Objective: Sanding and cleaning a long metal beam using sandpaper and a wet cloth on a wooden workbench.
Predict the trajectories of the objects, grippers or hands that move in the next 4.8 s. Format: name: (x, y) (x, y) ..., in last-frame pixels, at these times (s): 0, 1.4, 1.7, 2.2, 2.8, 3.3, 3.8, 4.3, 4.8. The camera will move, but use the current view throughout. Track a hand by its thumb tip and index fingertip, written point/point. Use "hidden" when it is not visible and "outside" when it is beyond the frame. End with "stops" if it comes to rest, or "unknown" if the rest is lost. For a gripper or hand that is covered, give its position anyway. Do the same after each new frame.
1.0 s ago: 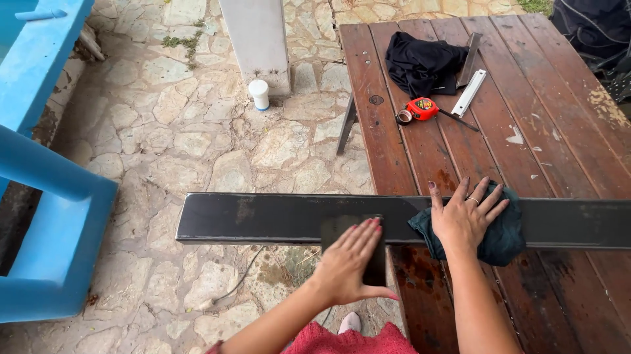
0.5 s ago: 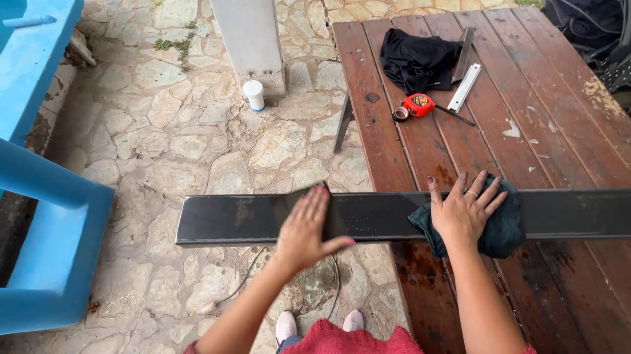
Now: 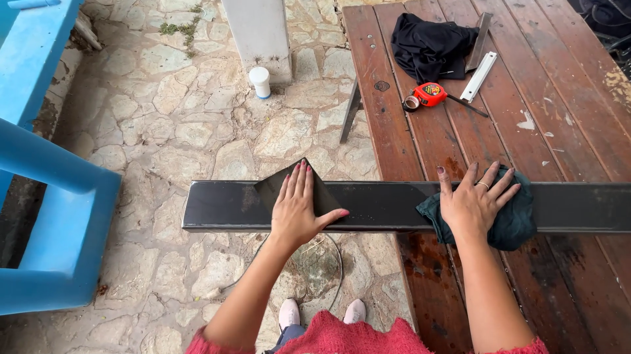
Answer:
dark sandpaper sheet: (298, 195) (237, 209) (324, 228) (242, 213) (248, 203) (293, 213) (277, 222) (200, 210) (211, 204)
left hand: (353, 218)/(317, 170) (312, 213)/(260, 180) (374, 255)/(336, 198) (309, 222)/(258, 188) (303, 201)/(249, 176) (340, 222)/(287, 181) (330, 234)/(280, 192) (263, 196)/(207, 181) (261, 177)/(206, 176)

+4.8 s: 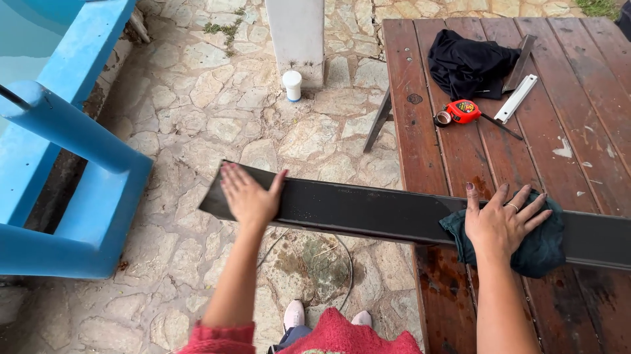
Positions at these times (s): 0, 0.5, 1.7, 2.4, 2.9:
dark sandpaper sheet: (242, 194) (314, 198) (253, 204) (234, 201) (141, 212)
dark teal cloth: (508, 233) (509, 233) (510, 235) (430, 224) (299, 205)
left hand: (291, 174)/(240, 167) (358, 198)/(306, 173) (293, 204)/(248, 179) (206, 184)/(189, 186) (110, 220)/(109, 225)
right hand: (470, 187)/(509, 184) (469, 188)/(508, 185) (477, 191)/(520, 190) (408, 203)/(437, 186) (256, 198)/(284, 169)

